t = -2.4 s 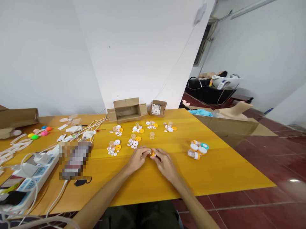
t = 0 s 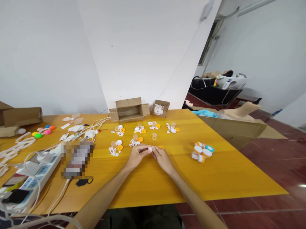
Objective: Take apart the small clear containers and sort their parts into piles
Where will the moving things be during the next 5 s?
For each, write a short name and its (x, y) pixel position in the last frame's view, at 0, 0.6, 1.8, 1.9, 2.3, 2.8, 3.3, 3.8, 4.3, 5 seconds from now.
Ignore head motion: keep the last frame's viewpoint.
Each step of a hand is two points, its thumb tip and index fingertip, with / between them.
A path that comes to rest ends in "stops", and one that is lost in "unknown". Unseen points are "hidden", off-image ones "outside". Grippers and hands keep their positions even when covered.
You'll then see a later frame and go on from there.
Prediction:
left hand: (152, 151)/(153, 147) (152, 150)/(154, 149) (152, 150)/(154, 150) (153, 151)/(154, 150) (153, 151)/(154, 150) (154, 152)/(155, 152) (148, 146)/(149, 148) (144, 150)/(149, 152) (145, 152)/(149, 151) (150, 156)/(155, 150)
right hand: (151, 145)/(152, 155) (152, 146)/(153, 156) (154, 147)/(151, 151) (153, 148)/(151, 150) (151, 149)/(150, 154) (153, 149)/(152, 159) (150, 152)/(150, 158) (150, 156)/(147, 158) (161, 151)/(156, 146) (161, 150)/(160, 146)

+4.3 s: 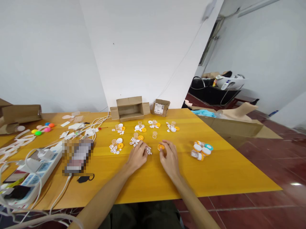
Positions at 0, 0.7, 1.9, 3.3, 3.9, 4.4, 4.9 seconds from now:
round orange lid: (161, 147) (164, 147) (165, 148) (164, 148) (157, 151) stops
bunch of small white plastic parts: (149, 151) (152, 150) (155, 145) (154, 139) stops
left hand: (145, 150)/(149, 149) (150, 154)/(155, 149) (144, 155)/(155, 144) (147, 149)/(157, 140) (157, 152)/(160, 150) stops
right hand: (161, 149)/(156, 145) (161, 149)/(160, 145) (161, 148)/(161, 144) (161, 149)/(160, 145) (157, 154)/(155, 144) (156, 156)/(153, 145) (155, 153)/(153, 150)

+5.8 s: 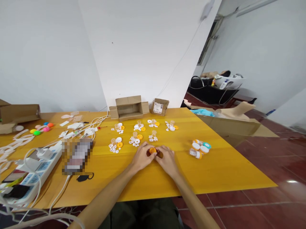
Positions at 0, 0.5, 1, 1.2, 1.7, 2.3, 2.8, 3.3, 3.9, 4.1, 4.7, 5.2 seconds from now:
round orange lid: (153, 151) (149, 145) (150, 146) (152, 146) (157, 143) (160, 142) stops
left hand: (154, 153)/(156, 153) (149, 146)/(152, 142) (149, 148)/(150, 148) (150, 149)/(152, 149) (155, 154)/(156, 151) (151, 159)/(155, 156) (150, 157)/(152, 155) (153, 161)/(149, 158) (153, 162)/(148, 158) (153, 161)/(148, 158) (153, 162)/(149, 157) (152, 159)/(149, 158)
right hand: (155, 154)/(152, 153) (152, 154)/(151, 153) (148, 157)/(147, 152) (151, 150)/(150, 148) (157, 140)/(157, 143) (160, 140)/(159, 141) (157, 145)/(156, 149) (150, 155)/(150, 158) (151, 157)/(151, 159) (151, 156)/(151, 159) (155, 149)/(155, 152) (150, 154)/(149, 159)

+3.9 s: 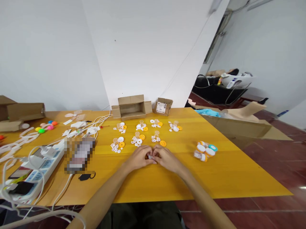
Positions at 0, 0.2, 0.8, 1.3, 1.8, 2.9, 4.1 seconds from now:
small clear container section with white insert: (150, 156) (150, 157) (151, 157) (151, 156) (150, 154) (147, 151) hidden
left hand: (156, 163)/(150, 159) (156, 162)/(150, 159) (155, 163)/(151, 158) (154, 160)/(151, 158) (153, 156)/(150, 155) (152, 155)/(147, 155) (147, 154)/(146, 151)
right hand: (153, 157)/(153, 160) (153, 157)/(153, 159) (158, 149)/(158, 152) (152, 155)/(152, 159) (151, 152)/(150, 154) (148, 151)/(146, 153) (148, 151)/(143, 149)

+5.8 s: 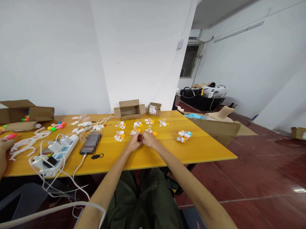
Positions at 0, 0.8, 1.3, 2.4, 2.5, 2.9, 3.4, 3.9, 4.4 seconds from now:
small clear container section with white insert: hidden (143, 141) (143, 140) (140, 138) (141, 138) (145, 137) (150, 135) stops
left hand: (143, 143)/(142, 139) (145, 143)/(142, 140) (144, 143)/(143, 141) (139, 139)/(140, 139) (139, 139)/(141, 141) (144, 141)/(147, 140) (149, 140)/(152, 138) (148, 145)/(151, 143) (147, 144)/(148, 144)
right hand: (143, 139)/(140, 139) (151, 135)/(148, 136) (150, 137)/(148, 137) (142, 142)/(141, 143) (143, 143)/(142, 144) (151, 139)/(148, 140) (153, 139)/(149, 140) (150, 141)/(147, 143) (148, 141)/(146, 143)

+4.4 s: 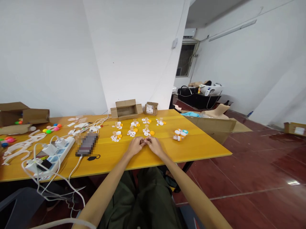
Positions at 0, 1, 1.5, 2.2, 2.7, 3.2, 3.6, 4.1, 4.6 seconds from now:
left hand: (144, 143)/(145, 144) (144, 142)/(146, 144) (144, 142)/(145, 142) (147, 144)/(149, 141) (146, 144)/(148, 140) (146, 143)/(147, 139) (146, 140)/(146, 136) (147, 137)/(146, 131) (147, 136)/(147, 131)
right hand: (145, 141)/(143, 143) (153, 131)/(150, 134) (154, 131)/(151, 134) (155, 135)/(150, 135) (148, 137)/(146, 134) (148, 136)/(149, 130) (150, 137)/(153, 131) (150, 135)/(151, 131) (151, 134)/(150, 133)

